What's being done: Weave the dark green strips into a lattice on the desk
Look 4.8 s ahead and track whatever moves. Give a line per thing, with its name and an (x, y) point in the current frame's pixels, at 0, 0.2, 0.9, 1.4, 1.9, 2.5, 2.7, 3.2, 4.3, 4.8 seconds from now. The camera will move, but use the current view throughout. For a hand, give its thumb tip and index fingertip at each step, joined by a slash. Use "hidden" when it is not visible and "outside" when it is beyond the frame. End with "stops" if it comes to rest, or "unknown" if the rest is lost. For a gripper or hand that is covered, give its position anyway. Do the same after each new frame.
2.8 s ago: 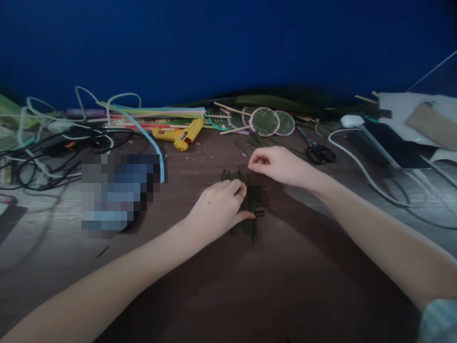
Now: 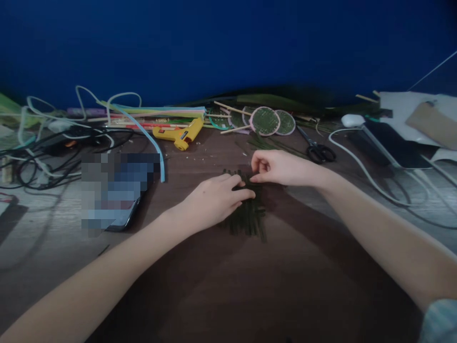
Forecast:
left hand: (239, 200)/(252, 196) (239, 202)/(251, 197) (240, 202)/(248, 200) (239, 201)/(248, 200) (239, 201)/(248, 200) (238, 202)/(246, 201) (238, 202)/(246, 201) (239, 201)/(249, 199) (225, 181)/(237, 178) (215, 189)/(217, 191)
right hand: (252, 181)/(256, 174) (259, 197)/(270, 191) (256, 207)/(269, 201) (257, 206)/(272, 200) (256, 208)/(270, 203) (259, 208)/(274, 206) (259, 209)/(273, 206) (260, 187)/(273, 190) (253, 183)/(270, 185) (248, 195)/(249, 193)

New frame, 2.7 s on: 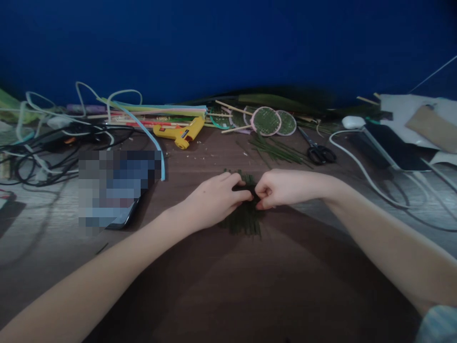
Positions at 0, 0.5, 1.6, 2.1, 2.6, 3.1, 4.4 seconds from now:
left hand: (238, 202)/(246, 201) (239, 201)/(249, 199) (226, 180)/(238, 177) (216, 188)/(218, 191) (213, 188)/(218, 192) (214, 194)/(216, 196) (217, 200)/(219, 202)
right hand: (259, 209)/(274, 206) (260, 187)/(274, 190) (253, 183)/(271, 185) (249, 195)/(250, 192) (250, 195)/(249, 192) (252, 192)/(249, 194) (247, 197)/(251, 201)

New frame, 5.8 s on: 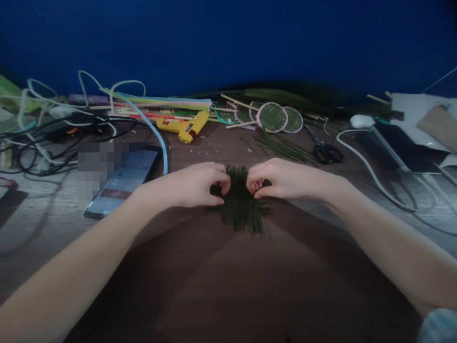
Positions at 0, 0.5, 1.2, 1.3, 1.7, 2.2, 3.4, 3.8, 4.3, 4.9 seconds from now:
right hand: (255, 196)/(256, 196) (248, 199)/(255, 198) (252, 202)/(255, 198) (252, 202)/(255, 198) (251, 201)/(255, 199) (253, 204)/(255, 199) (249, 204)/(255, 199) (250, 205)/(256, 198) (252, 206)/(255, 198) (255, 212)/(257, 198)

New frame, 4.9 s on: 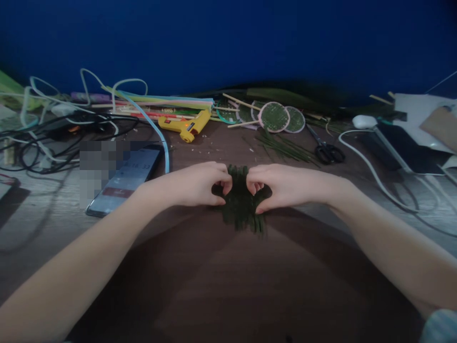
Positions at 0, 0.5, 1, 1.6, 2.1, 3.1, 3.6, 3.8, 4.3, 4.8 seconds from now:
left hand: (223, 202)/(224, 197) (223, 201)/(224, 197) (243, 199)/(227, 195) (245, 211)/(241, 201) (231, 210)/(231, 211) (236, 210)/(231, 210) (237, 211)/(233, 210) (239, 211)/(233, 209) (231, 205)/(232, 208) (230, 212)/(225, 212)
right hand: (257, 212)/(259, 198) (258, 209)/(258, 199) (260, 210)/(258, 198) (254, 209)/(255, 198) (257, 214)/(257, 206) (255, 209)/(252, 215) (256, 206)/(251, 212) (256, 206)/(251, 213) (253, 204)/(250, 210) (241, 209)/(242, 208)

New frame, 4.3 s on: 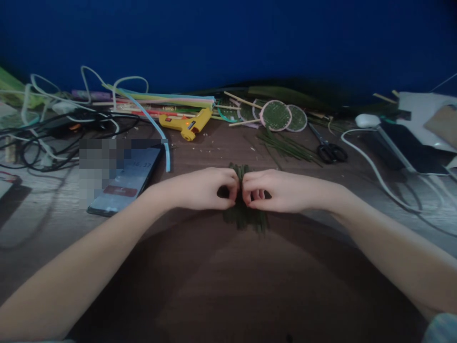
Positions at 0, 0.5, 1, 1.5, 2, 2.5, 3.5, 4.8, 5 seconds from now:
left hand: (232, 203)/(233, 207) (231, 211)/(226, 210) (228, 210)/(227, 210) (224, 201)/(230, 201) (230, 205)/(228, 201) (230, 204)/(228, 201) (221, 207)/(231, 201) (226, 208)/(235, 201) (228, 209)/(231, 205)
right hand: (255, 203)/(251, 209) (242, 207)/(243, 207) (239, 209)/(243, 206) (242, 201)/(244, 204) (243, 203)/(245, 202) (243, 202)/(243, 203) (239, 208)/(243, 203) stops

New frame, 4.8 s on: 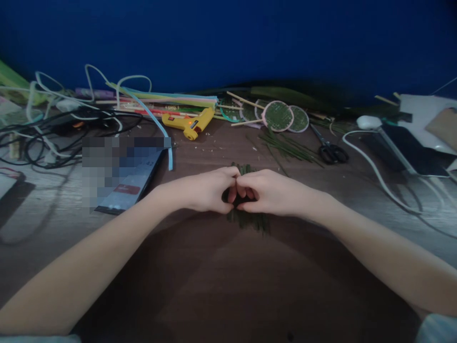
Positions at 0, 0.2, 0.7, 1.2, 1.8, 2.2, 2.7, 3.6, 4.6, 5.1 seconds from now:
left hand: (229, 207)/(237, 200) (230, 207)/(233, 204) (240, 204)/(232, 205) (243, 209)/(233, 206) (255, 205)/(236, 204) (256, 212)/(237, 204) (255, 214)/(237, 204) (254, 216)/(242, 203) (254, 219)/(240, 204) (222, 169)/(220, 172)
right hand: (243, 205)/(241, 202) (243, 205)/(242, 202) (262, 201)/(254, 202) (266, 207)/(260, 206) (265, 207)/(262, 205) (265, 206)/(264, 204) (265, 206)/(263, 204) (260, 205)/(264, 205) (256, 206)/(263, 202) (252, 206)/(267, 201)

